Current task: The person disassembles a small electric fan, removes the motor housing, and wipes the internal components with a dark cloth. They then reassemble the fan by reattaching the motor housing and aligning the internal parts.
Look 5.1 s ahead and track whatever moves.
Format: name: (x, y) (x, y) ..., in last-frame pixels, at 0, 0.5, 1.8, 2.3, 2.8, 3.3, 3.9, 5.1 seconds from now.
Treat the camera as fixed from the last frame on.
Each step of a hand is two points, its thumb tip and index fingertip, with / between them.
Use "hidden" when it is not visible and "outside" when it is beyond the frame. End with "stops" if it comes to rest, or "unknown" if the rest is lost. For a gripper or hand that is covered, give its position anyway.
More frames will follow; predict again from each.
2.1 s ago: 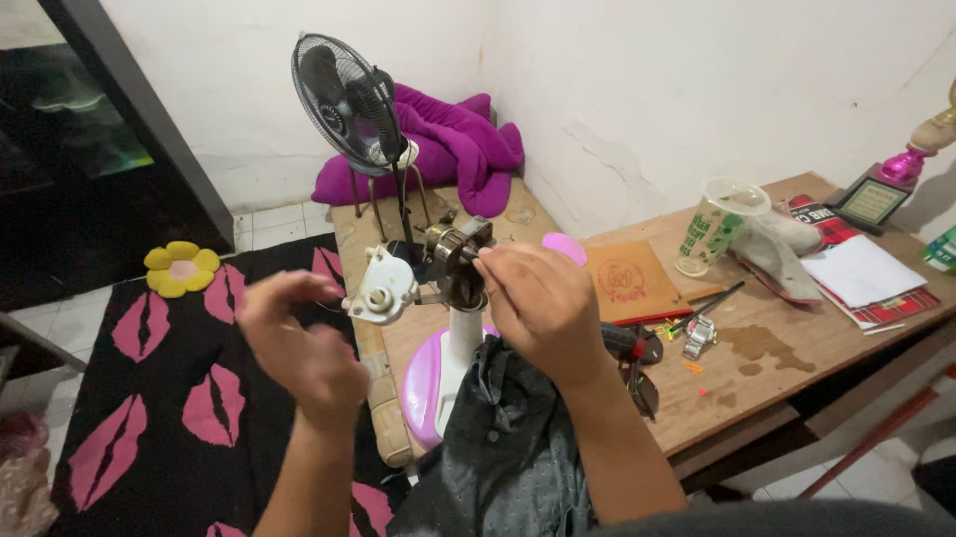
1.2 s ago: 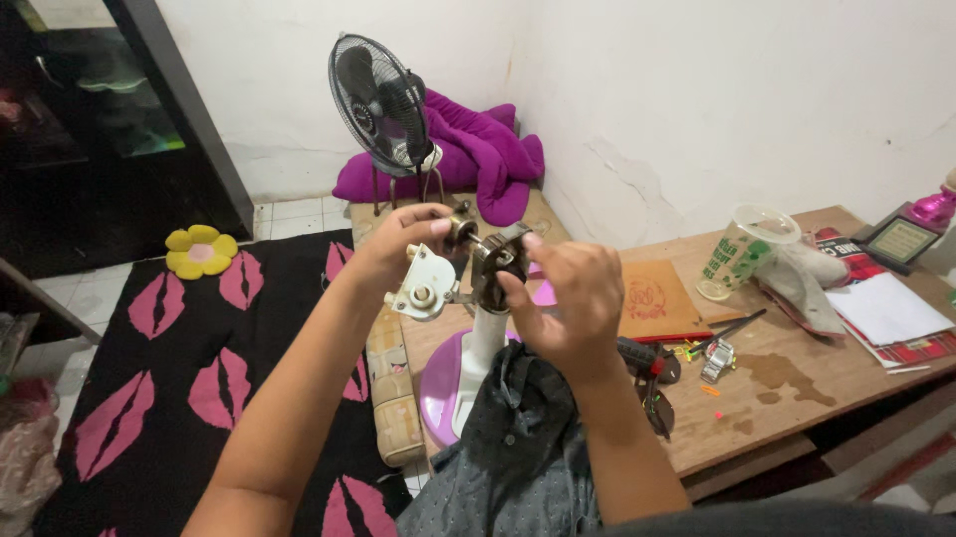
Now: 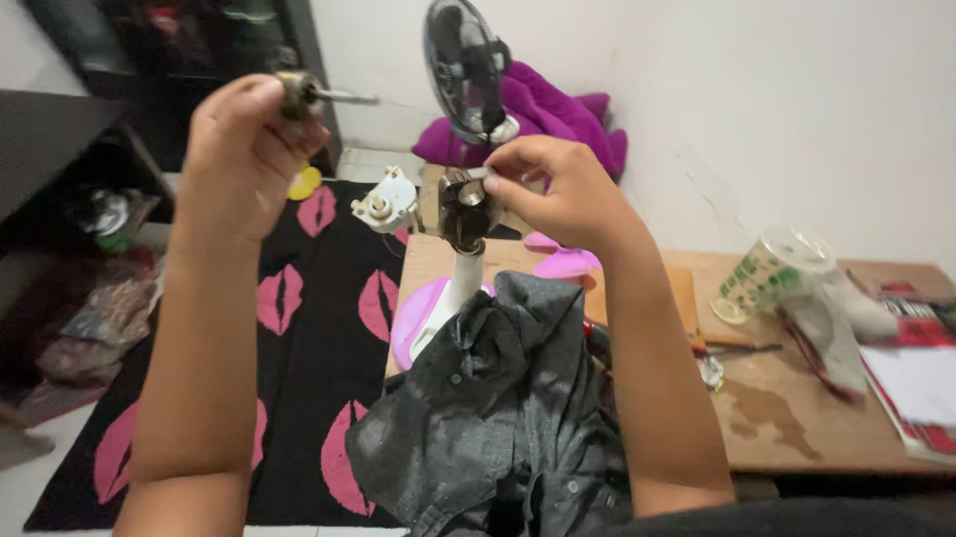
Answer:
metal motor rotor with shaft: (297, 94) (462, 152) (629, 139) (651, 124) (644, 141) (642, 154) (634, 158) (442, 63)
left hand: (259, 85)/(288, 94) (452, 164)/(447, 136) (615, 156)/(614, 126) (643, 165)/(633, 120) (655, 196)/(651, 94) (645, 206)/(641, 105) (636, 210)/(635, 112) (412, 72)/(424, 16)
right hand: (491, 184)/(491, 169) (563, 162)/(560, 138) (678, 198)/(682, 158) (708, 144)/(700, 147) (688, 143)/(667, 146) (693, 152)/(674, 150) (683, 155)/(669, 153) (466, 114)/(467, 121)

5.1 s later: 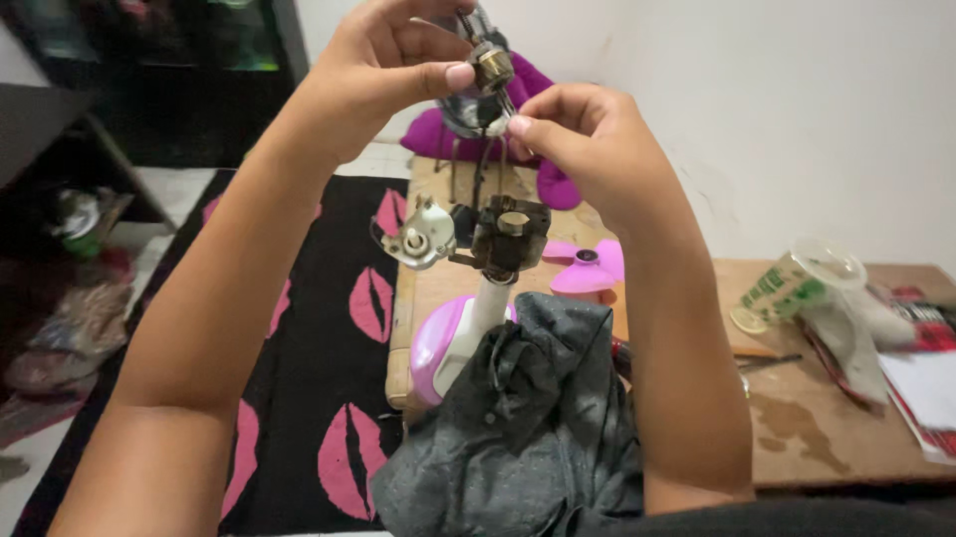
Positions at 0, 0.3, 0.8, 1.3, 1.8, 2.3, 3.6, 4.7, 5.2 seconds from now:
metal motor rotor with shaft: (491, 67) (521, 113) (531, 147) (532, 149) (525, 158) (625, 151) (685, 433) (741, 439) (776, 459)
left hand: (462, 79)/(470, 13) (491, 108)/(514, 62) (507, 139)/(537, 115) (504, 160)/(515, 106) (501, 173)/(502, 118) (398, 102)/(402, 101) (694, 477)/(709, 376) (731, 478)/(758, 407) (784, 516)/(823, 441)
right hand: (517, 125)/(514, 131) (554, 127)/(552, 112) (545, 149)/(538, 137) (558, 164)/(554, 159) (553, 192)/(541, 196) (653, 189)/(641, 193) (705, 436)/(689, 437) (773, 453)/(759, 436) (778, 459)/(770, 450)

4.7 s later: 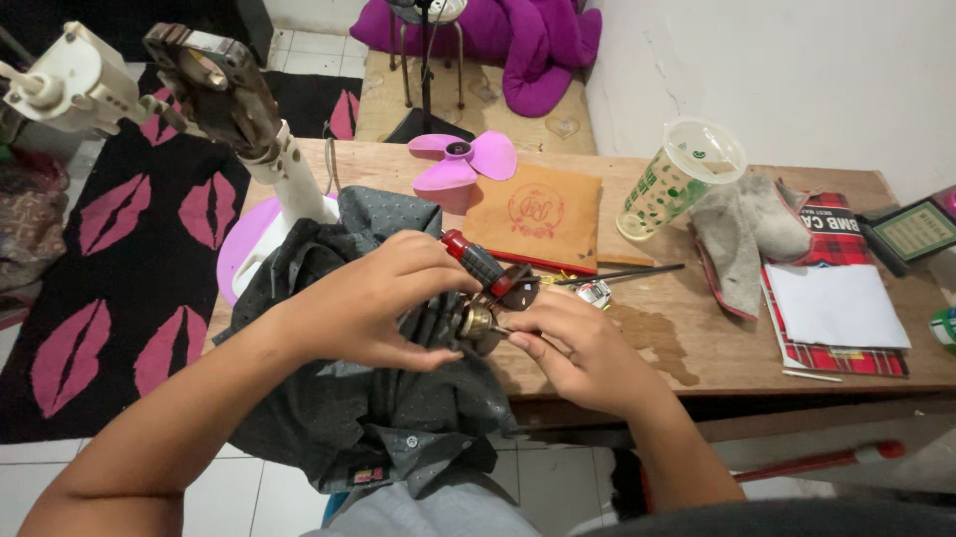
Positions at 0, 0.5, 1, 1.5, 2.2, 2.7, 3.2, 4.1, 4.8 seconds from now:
metal motor rotor with shaft: (475, 322) (497, 341) (412, 294) (346, 288) (380, 320) (407, 334) (407, 339) (424, 309) (561, 236)
dark gray dotted shirt cloth: (366, 380) (366, 380) (366, 380) (390, 368) (329, 355) (329, 355) (329, 355) (329, 355) (334, 337)
left hand: (448, 358)/(477, 287) (467, 392)/(498, 316) (398, 338)/(395, 258) (359, 323)/(335, 261) (378, 373)/(367, 280) (390, 384)/(384, 298) (375, 389)/(396, 298) (368, 380)/(358, 248) (499, 370)/(482, 310)
right hand: (517, 340)/(508, 323) (527, 346)/(523, 338) (508, 309)/(513, 305) (501, 364)/(507, 361) (491, 322)/(483, 291) (451, 339)/(444, 345) (454, 345)/(449, 358) (461, 330)/(451, 336) (580, 275)/(558, 280)

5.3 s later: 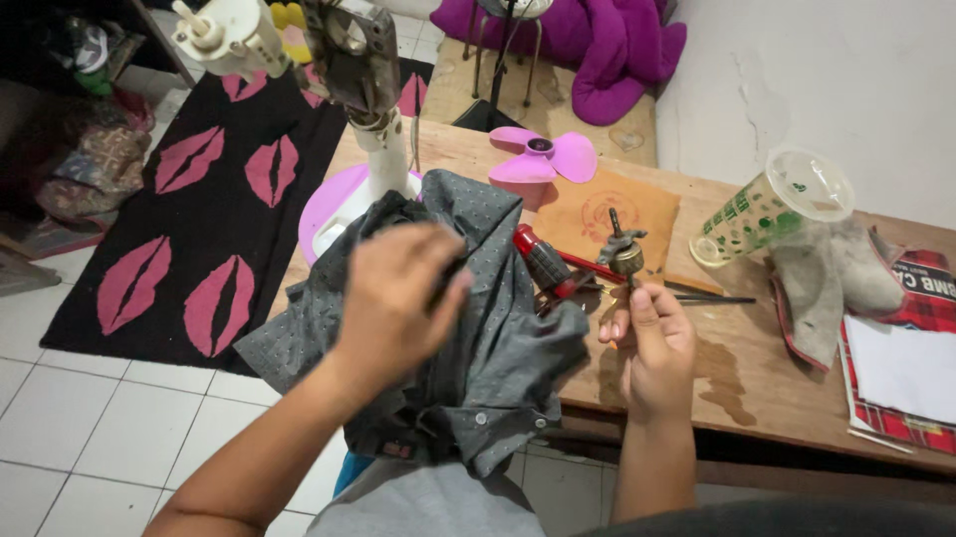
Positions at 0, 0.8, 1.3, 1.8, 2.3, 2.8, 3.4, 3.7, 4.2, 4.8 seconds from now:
metal motor rotor with shaft: (626, 257) (430, 240) (388, 236) (411, 221) (472, 238) (474, 241) (458, 229) (447, 219) (461, 235) (441, 232)
dark gray dotted shirt cloth: (441, 343) (438, 346) (443, 329) (432, 344) (419, 352) (425, 363) (419, 362) (419, 365) (423, 366) (439, 344)
left hand: (462, 280)/(452, 244) (438, 262)/(460, 264) (388, 266)/(407, 280) (407, 249)/(419, 269) (461, 270)/(462, 275) (464, 264)/(471, 291) (448, 244)/(471, 240) (438, 245)/(462, 246) (440, 247)/(442, 275) (429, 250)/(443, 257)
right hand: (643, 296)/(627, 295) (499, 262)/(495, 263) (504, 197)/(507, 200) (545, 223)/(523, 216) (466, 260)/(472, 236) (497, 254)/(488, 248) (448, 269)/(458, 231) (457, 260)/(464, 230) (488, 250)/(475, 242) (583, 234)/(560, 219)

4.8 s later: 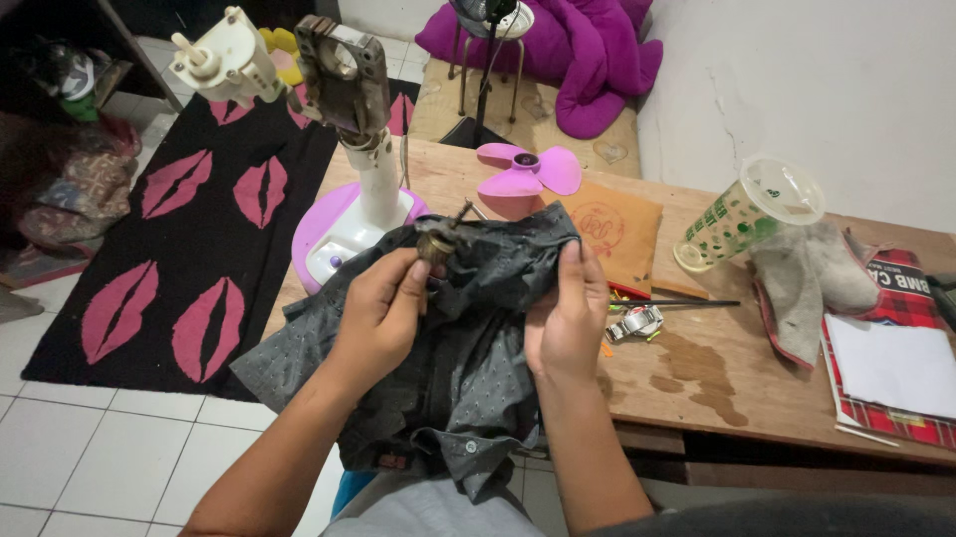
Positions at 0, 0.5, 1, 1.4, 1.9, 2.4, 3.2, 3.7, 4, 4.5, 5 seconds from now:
metal motor rotor with shaft: (435, 249) (452, 266) (454, 252) (479, 224) (472, 241) (471, 256) (474, 263) (476, 268) (443, 233) (467, 209) (478, 259)
dark gray dotted shirt cloth: (436, 358) (423, 373) (427, 376) (441, 357) (459, 326) (453, 343) (443, 352) (439, 358) (440, 341) (465, 374) (475, 377)
left hand: (423, 267)/(437, 273) (439, 279)/(446, 289) (443, 271)/(448, 288) (465, 245)/(459, 251) (450, 256)/(452, 248) (459, 270)/(455, 266) (446, 275)/(443, 274) (454, 285)/(453, 279) (423, 244)/(431, 243) (442, 221)/(438, 219) (466, 276)/(447, 265)
right hand: (571, 248)/(549, 233) (479, 272)/(490, 257) (479, 274)/(483, 243) (509, 216)/(515, 224) (584, 196)/(566, 186) (488, 258)/(486, 228) (475, 276)/(460, 244) (496, 239)/(498, 225) (567, 199)/(555, 203) (606, 296)/(597, 259) (626, 290)/(646, 263)

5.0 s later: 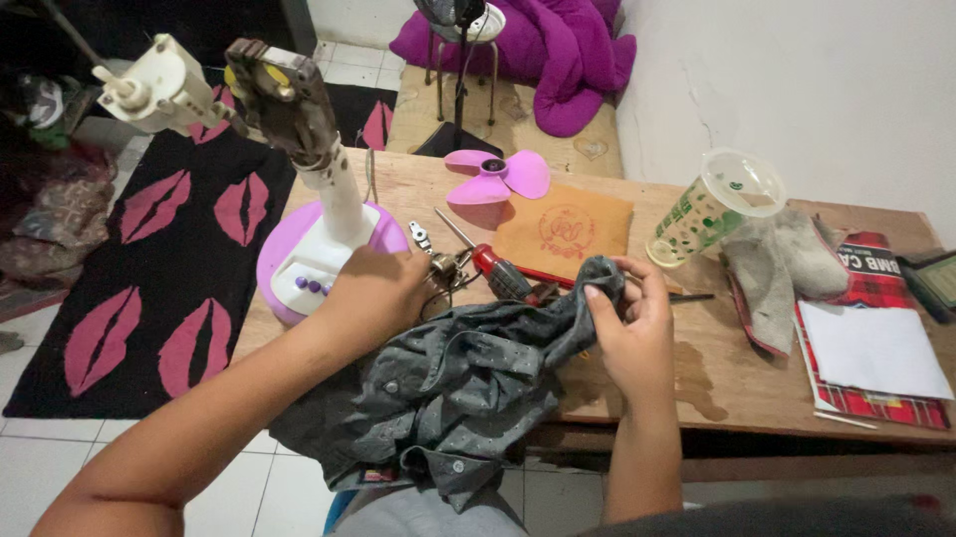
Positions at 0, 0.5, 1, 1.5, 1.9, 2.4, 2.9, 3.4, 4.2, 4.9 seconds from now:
metal motor rotor with shaft: (444, 268) hidden hidden hidden (370, 256) hidden hidden hidden hidden hidden
dark gray dotted shirt cloth: (448, 388) (453, 376) (452, 387) (422, 381) (355, 372) (288, 313) (252, 296) (182, 293) (214, 310) (222, 306)
small white and purple fan body with motor frame: (339, 198) (339, 198) (339, 198) (339, 198) (339, 198) (339, 198) (348, 192) (367, 181) (365, 209) (355, 208)
left hand: (433, 287)/(413, 277) (442, 296)/(437, 284) (469, 338)/(474, 318) (424, 305)/(434, 288) (351, 292)/(340, 289) (288, 203)/(291, 172) (345, 181)/(334, 106) (346, 206)/(352, 203) (353, 205)/(366, 151) (340, 183)/(353, 116)
right hand: (595, 291)/(613, 262) (599, 276)/(618, 238) (600, 297)/(605, 239) (490, 317)/(481, 316) (394, 287)/(388, 288) (384, 209)/(390, 190) (345, 177)/(365, 149) (253, 136)/(250, 77) (289, 205)/(288, 160) (307, 203)/(316, 164)

